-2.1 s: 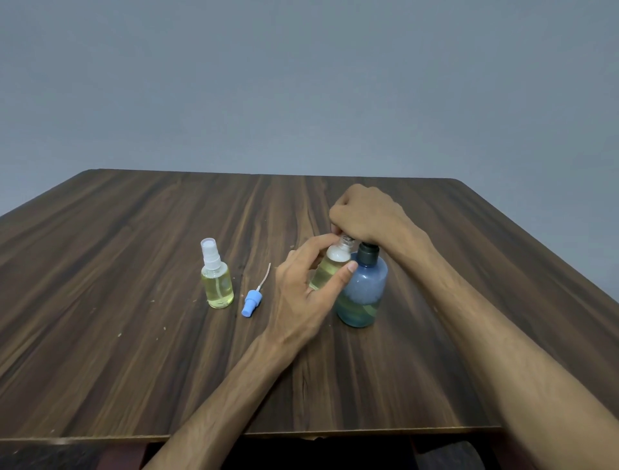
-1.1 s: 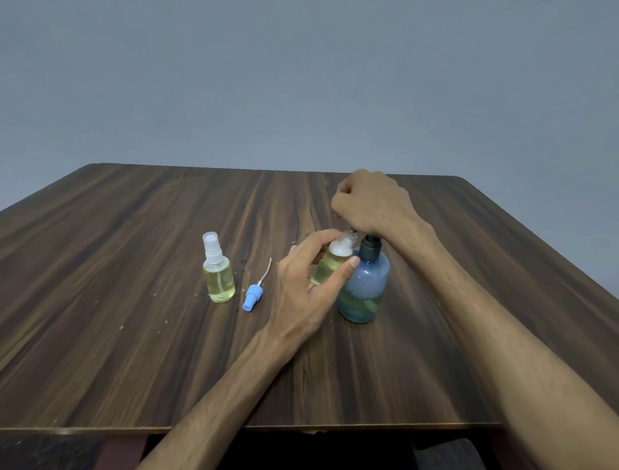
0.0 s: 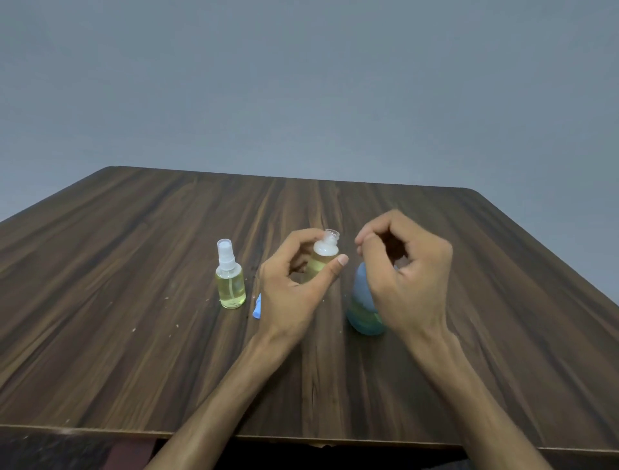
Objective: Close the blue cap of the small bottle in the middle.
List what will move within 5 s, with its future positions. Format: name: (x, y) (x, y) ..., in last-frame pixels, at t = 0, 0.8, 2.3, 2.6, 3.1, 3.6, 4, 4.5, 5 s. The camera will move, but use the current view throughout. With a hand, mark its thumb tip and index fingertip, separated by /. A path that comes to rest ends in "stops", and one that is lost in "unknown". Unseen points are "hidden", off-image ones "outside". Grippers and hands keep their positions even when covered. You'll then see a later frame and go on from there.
small clear bottle of yellow liquid: (321, 261) (235, 280) (243, 276) (245, 280) (246, 283) (252, 285) (253, 286) (255, 287) (259, 289)
blue spray cap with dip tube: (257, 307) (261, 299) (288, 173) (289, 178) (262, 246) (268, 246) (269, 246) (271, 259) (282, 253)
left hand: (339, 258)/(326, 240) (232, 275)/(248, 254) (246, 277)/(258, 254) (247, 281)/(260, 258) (247, 279)/(246, 266) (254, 281)/(253, 268) (256, 281)/(255, 269) (258, 283)/(256, 270) (263, 285)/(260, 270)
right hand: (377, 234)/(363, 248) (254, 308)/(257, 294) (290, 175)/(289, 176) (289, 181)/(290, 183) (262, 253)/(262, 247) (248, 251)/(266, 239) (253, 253)/(266, 246) (254, 248)/(291, 265) (266, 256)/(294, 268)

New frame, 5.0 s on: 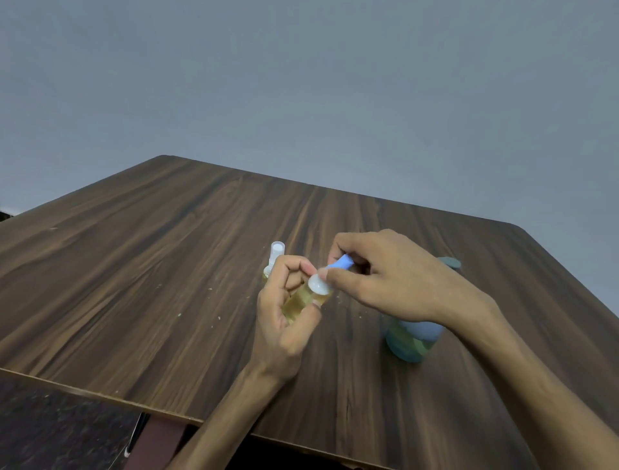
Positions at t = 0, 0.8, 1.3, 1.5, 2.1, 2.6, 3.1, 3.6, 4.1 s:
small clear bottle of yellow liquid: (307, 298) (309, 291) (313, 288) (313, 293) (332, 295) (347, 299) (347, 297) (355, 298) (358, 298)
blue spray cap with dip tube: (339, 266) (335, 254) (328, 255) (322, 262) (336, 265) (354, 269) (353, 269) (362, 271) (362, 270)
small spray bottle with white cap: (274, 261) (274, 261) (274, 261) (276, 280) (318, 281) (337, 283) (335, 283) (338, 287) (345, 287)
large blue pump bottle: (416, 333) (416, 333) (416, 333) (416, 333) (416, 333) (416, 333) (416, 333) (433, 308) (422, 300)
left hand: (318, 295)/(315, 280) (319, 289)/(310, 267) (280, 267)/(266, 253) (286, 294)/(270, 263) (313, 297)/(316, 283) (330, 301)/(334, 283) (345, 305)/(341, 271) (349, 304)/(348, 274) (356, 309)/(343, 266)
right hand: (325, 268)/(350, 283) (314, 254)/(332, 277) (314, 263)/(330, 273) (309, 268)/(329, 277) (339, 269)/(343, 274) (353, 277)/(358, 256) (439, 297)/(447, 293) (396, 316)/(419, 276) (387, 313)/(405, 272)

